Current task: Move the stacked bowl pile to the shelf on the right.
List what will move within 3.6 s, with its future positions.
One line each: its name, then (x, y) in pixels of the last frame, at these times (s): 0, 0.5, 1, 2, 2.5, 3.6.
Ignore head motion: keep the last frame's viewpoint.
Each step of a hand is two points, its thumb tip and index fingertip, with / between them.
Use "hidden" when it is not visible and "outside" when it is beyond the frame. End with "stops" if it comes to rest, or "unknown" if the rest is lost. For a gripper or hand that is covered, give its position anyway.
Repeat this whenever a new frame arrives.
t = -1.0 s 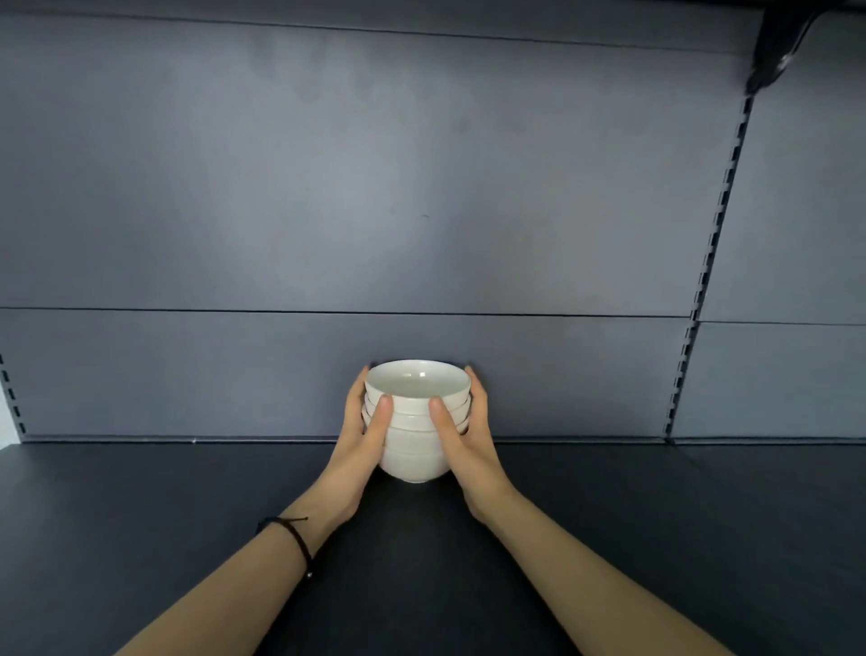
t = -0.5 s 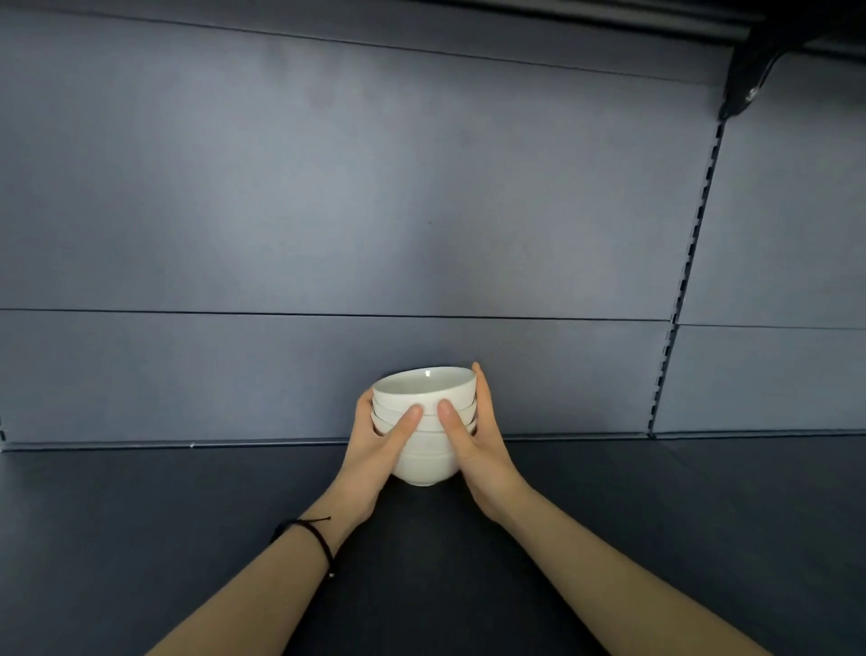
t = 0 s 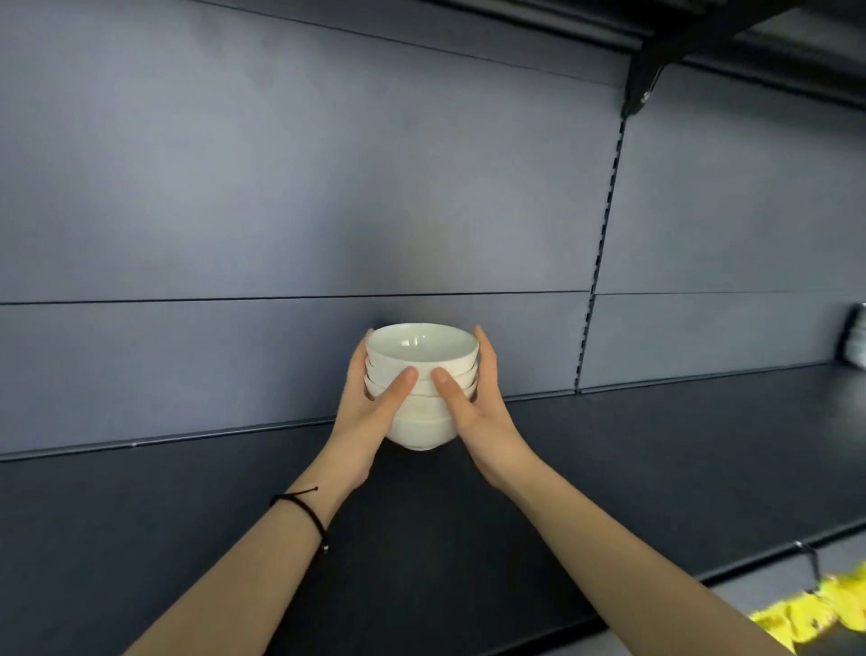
stack of white ceramic bowls: (422, 384) (536, 381) (811, 388) outside outside outside
left hand: (420, 372)/(382, 329) (544, 361)/(496, 323) (830, 370)/(746, 329) outside outside outside
right hand: (431, 375)/(472, 324) (558, 366)/(565, 326) (828, 391)/(836, 339) outside outside outside

